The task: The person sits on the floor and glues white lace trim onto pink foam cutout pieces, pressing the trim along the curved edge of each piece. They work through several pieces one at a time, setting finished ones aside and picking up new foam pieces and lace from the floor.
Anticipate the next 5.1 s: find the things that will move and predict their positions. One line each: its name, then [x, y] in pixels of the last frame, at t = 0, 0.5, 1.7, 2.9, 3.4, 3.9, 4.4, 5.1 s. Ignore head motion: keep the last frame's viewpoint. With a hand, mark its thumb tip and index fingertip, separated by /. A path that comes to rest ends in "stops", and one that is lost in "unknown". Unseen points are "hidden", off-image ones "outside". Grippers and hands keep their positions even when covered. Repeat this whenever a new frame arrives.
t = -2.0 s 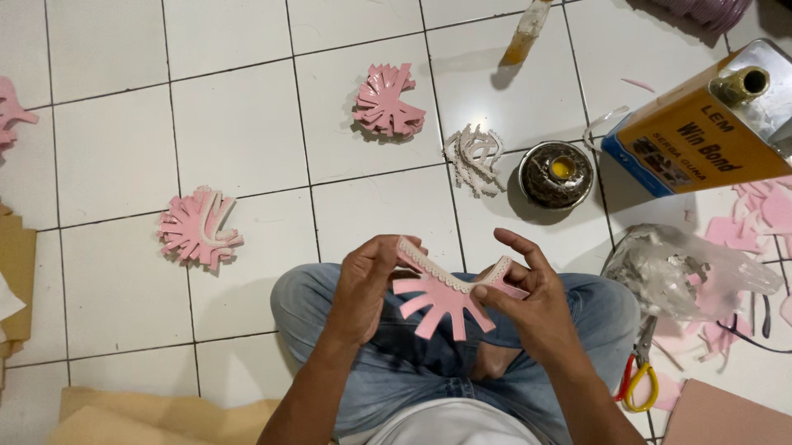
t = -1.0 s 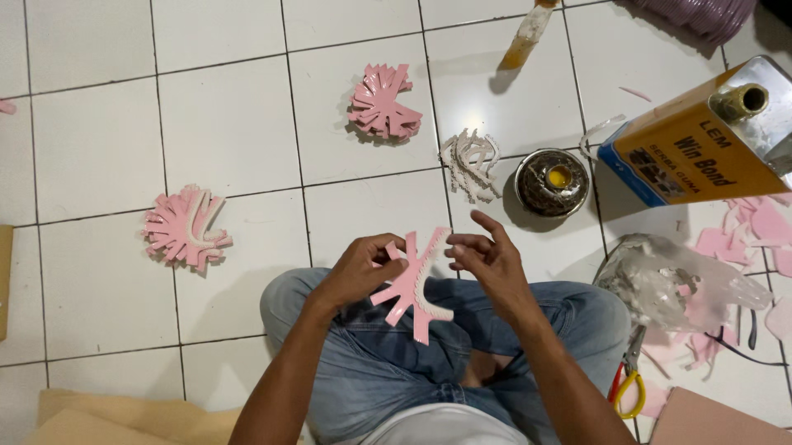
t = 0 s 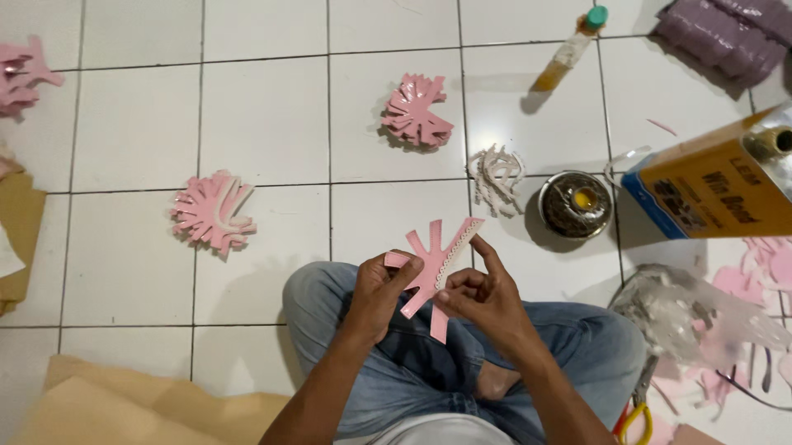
pink foam cutout with lace trim: [432, 271] [242, 236] [213, 200] hidden hidden hidden hidden [244, 209]
white lace strip: hidden hidden hidden hidden hidden hidden [671, 380] [503, 216]
clear plastic bag of lace: [687, 315] [687, 315] [687, 315] [679, 325] [648, 317] [675, 327] [686, 325] [643, 315]
left hand: [418, 263]/[422, 267] [238, 232]/[241, 228] [245, 190]/[214, 166] [405, 241]/[401, 234] [643, 358]/[657, 340] [644, 342]/[645, 328] [677, 364]/[678, 352] [502, 206]/[498, 204]
right hand: [444, 297]/[468, 236] [472, 254]/[489, 218] [469, 285]/[474, 261] [721, 353]/[725, 357] [693, 324]/[698, 328] [771, 396]/outside [754, 391]/[780, 395] [688, 328]/[692, 348]

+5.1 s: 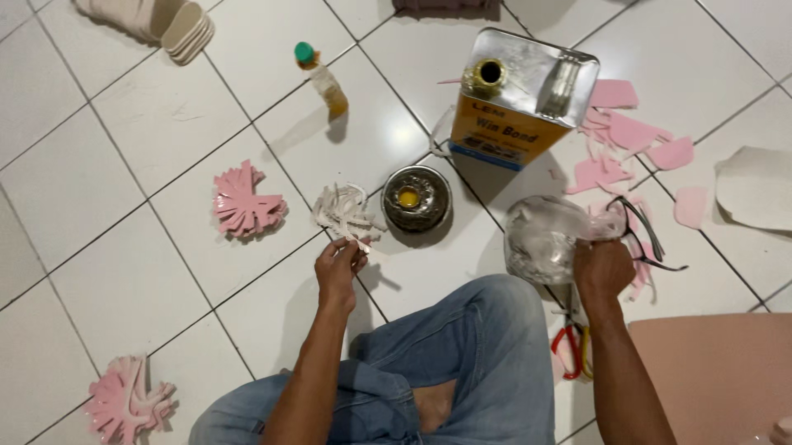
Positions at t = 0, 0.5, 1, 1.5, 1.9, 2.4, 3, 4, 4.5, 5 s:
plain pink foam cutout: hidden hidden hidden hidden hidden hidden hidden [229, 198] [332, 303] [340, 331]
white lace strip: [359, 245] [357, 228] [358, 229] [358, 229] [358, 229] [358, 229] hidden hidden hidden hidden
white lace strip: hidden hidden hidden hidden hidden [514, 303] [383, 312] [324, 284] stops
left hand: [354, 236]/[356, 234] [378, 250]/[357, 224] [425, 281]/[428, 266] [438, 300]/[438, 286] [455, 301]/[457, 287] [496, 296]/[505, 286] [366, 277]/[371, 271] [226, 198]/[225, 194] [327, 339]/[318, 318] [316, 326]/[304, 288]
right hand: [581, 232]/[596, 246] [595, 240]/[613, 238] [638, 265]/[664, 261] [578, 222]/[596, 224] [654, 260]/[686, 266] [537, 309]/[564, 283] [414, 309]/[423, 280] [381, 290]/[389, 258] [352, 299]/[371, 254] [377, 340]/[390, 280]

